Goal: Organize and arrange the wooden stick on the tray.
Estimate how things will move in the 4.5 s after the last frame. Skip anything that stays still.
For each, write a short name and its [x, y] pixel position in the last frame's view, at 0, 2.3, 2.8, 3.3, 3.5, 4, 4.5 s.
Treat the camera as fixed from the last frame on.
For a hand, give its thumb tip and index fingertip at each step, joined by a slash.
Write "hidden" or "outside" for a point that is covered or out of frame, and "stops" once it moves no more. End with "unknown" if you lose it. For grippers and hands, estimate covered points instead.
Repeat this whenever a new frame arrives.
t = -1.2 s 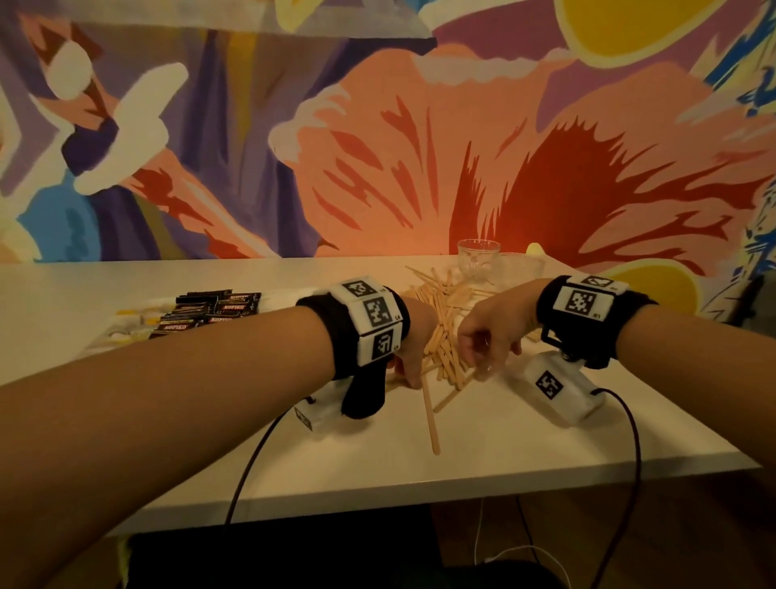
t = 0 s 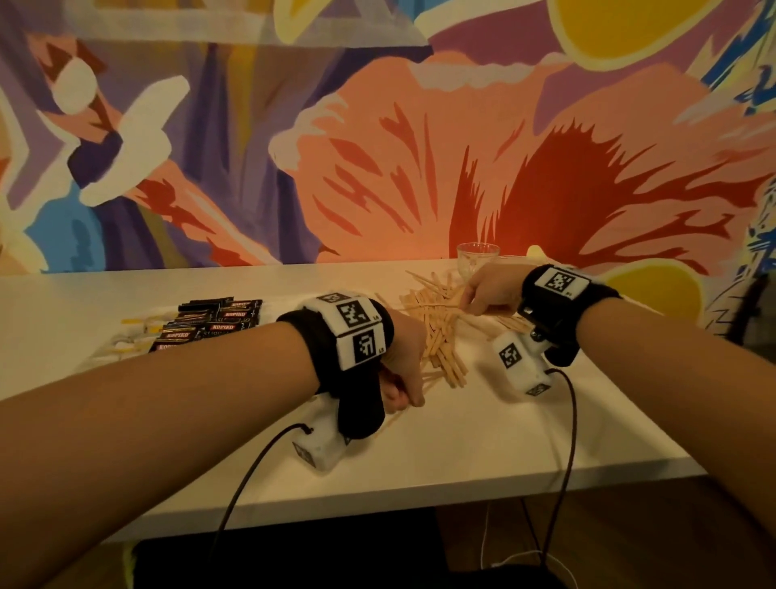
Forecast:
thick bundle of wooden sticks: [441, 333] hidden hidden [432, 308] [438, 308] [454, 272] [447, 236]

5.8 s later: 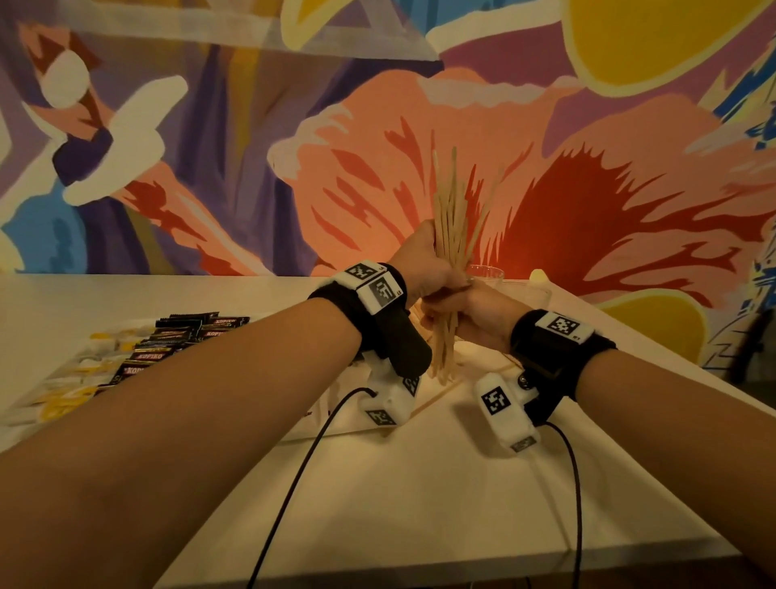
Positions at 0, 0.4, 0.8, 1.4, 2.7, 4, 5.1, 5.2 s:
thick bundle of wooden sticks: [449, 267] [441, 269] [438, 268] [440, 279] [426, 321] [289, 263] [250, 257] [248, 256]
left hand: [469, 284]/[453, 234] [457, 291]/[452, 252] [462, 245]/[434, 198] [461, 271]/[453, 251] [441, 272]/[453, 239] [289, 230]/[313, 218] [254, 231]/[254, 226] [257, 233]/[253, 225]
right hand: [425, 307]/[420, 292] [419, 323]/[402, 301] [420, 322]/[414, 311] [418, 322]/[400, 310] [404, 320]/[401, 315] [259, 275]/[258, 274] [301, 269]/[251, 293] [304, 269]/[241, 296]

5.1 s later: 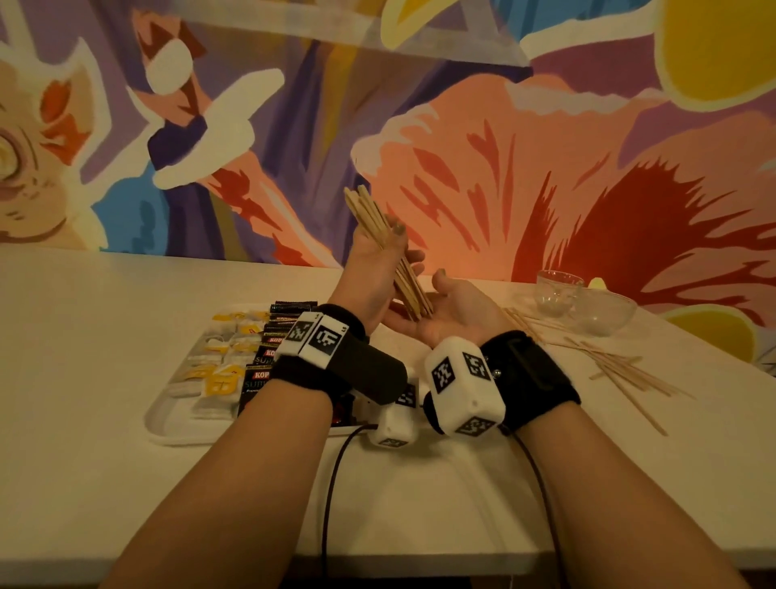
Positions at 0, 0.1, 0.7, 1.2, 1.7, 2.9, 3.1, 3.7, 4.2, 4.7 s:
thick bundle of wooden sticks: [389, 253] [388, 252] [400, 256] [400, 265] [391, 282] [408, 274] [407, 276] [409, 276] [405, 265] [404, 275]
left hand: [400, 228]/[398, 223] [401, 230]/[395, 222] [419, 239]/[411, 232] [418, 244]/[416, 255] [388, 239]/[340, 198] [425, 246]/[396, 198] [424, 250]/[393, 200] [428, 234]/[405, 203] [429, 233]/[378, 202] [410, 229]/[404, 251]
right hand: [433, 267]/[386, 287] [436, 267]/[382, 289] [450, 263]/[394, 283] [425, 280]/[401, 285] [398, 314]/[380, 317] [418, 300]/[394, 306] [415, 292]/[396, 312] [411, 282]/[389, 316] [406, 286]/[401, 310] [405, 281]/[396, 320]

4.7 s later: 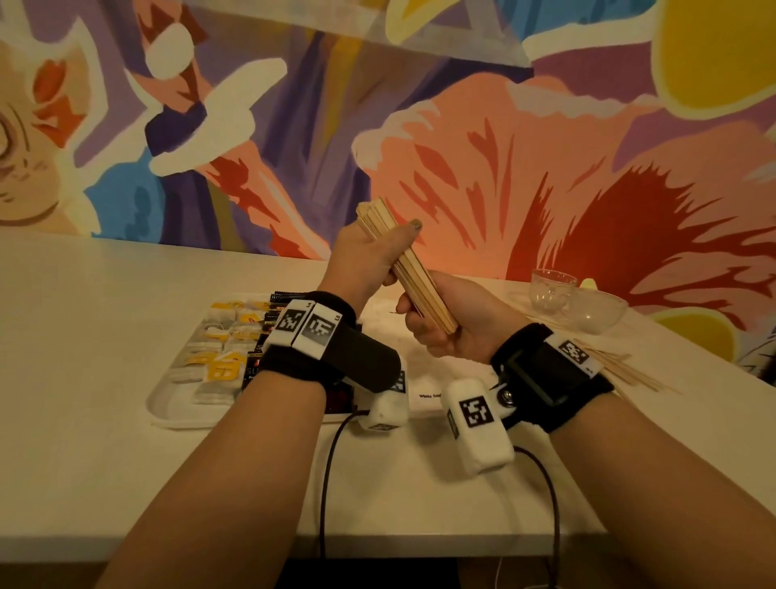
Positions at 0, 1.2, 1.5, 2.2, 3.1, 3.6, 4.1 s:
thick bundle of wooden sticks: [407, 267] [478, 293] [477, 285] [475, 280] [500, 289] [478, 294] [478, 294]
white tray with sachets: [323, 356] [323, 356] [323, 356] [323, 356] [323, 356] [323, 356] [285, 351]
left hand: [416, 221]/[408, 243] [404, 252]/[410, 280] [424, 256]/[418, 290] [421, 261]/[419, 304] [446, 259]/[443, 314] [435, 262]/[428, 302] [413, 252]/[424, 261]
right hand: [409, 272]/[400, 310] [452, 320]/[453, 322] [445, 317]/[436, 319] [450, 312]/[450, 317] [474, 320]/[456, 319] [479, 316]/[472, 316] [454, 342]/[443, 339]

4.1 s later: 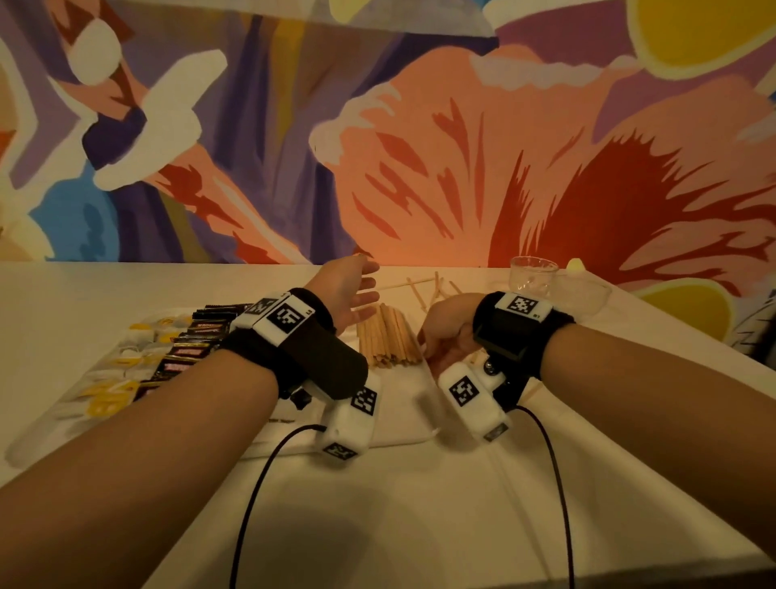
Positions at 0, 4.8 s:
left hand: [367, 261]/[381, 268] [455, 293]/[458, 314]
right hand: [422, 352]/[414, 347] [469, 324]/[459, 325]

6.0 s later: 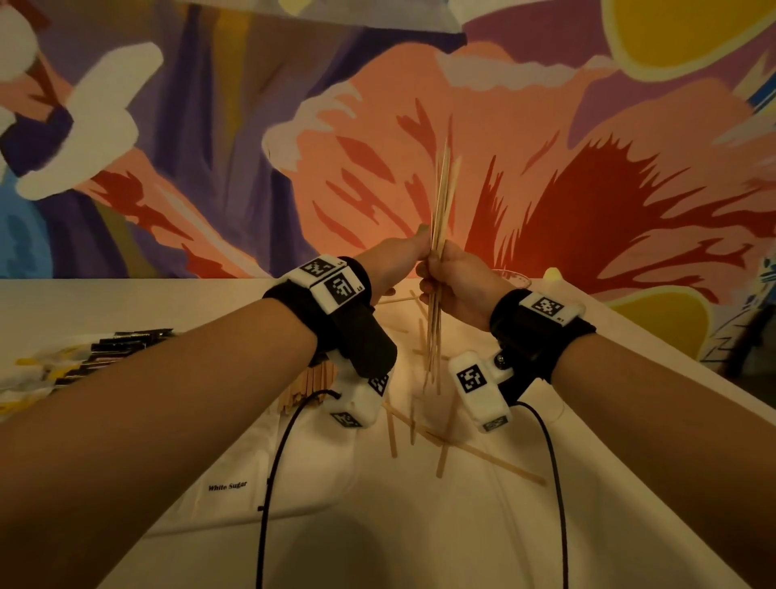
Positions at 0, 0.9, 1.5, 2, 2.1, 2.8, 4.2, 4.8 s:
thin bundle of wooden sticks: [438, 265] [428, 267] [433, 264] [438, 245] [440, 246] [395, 258] [360, 225] [388, 253]
left hand: [430, 223]/[426, 248] [425, 267]/[420, 257] [399, 296]/[412, 275] [411, 325]/[421, 341] [373, 300]/[414, 330] [341, 279]/[398, 342] [387, 201]/[390, 250] [422, 259]/[415, 268]
right hand: [428, 269]/[415, 252] [417, 265]/[401, 245] [419, 261]/[408, 254] [431, 238]/[424, 228] [433, 229]/[428, 218] [377, 266]/[371, 256] [419, 302]/[372, 313] [396, 324]/[368, 322]

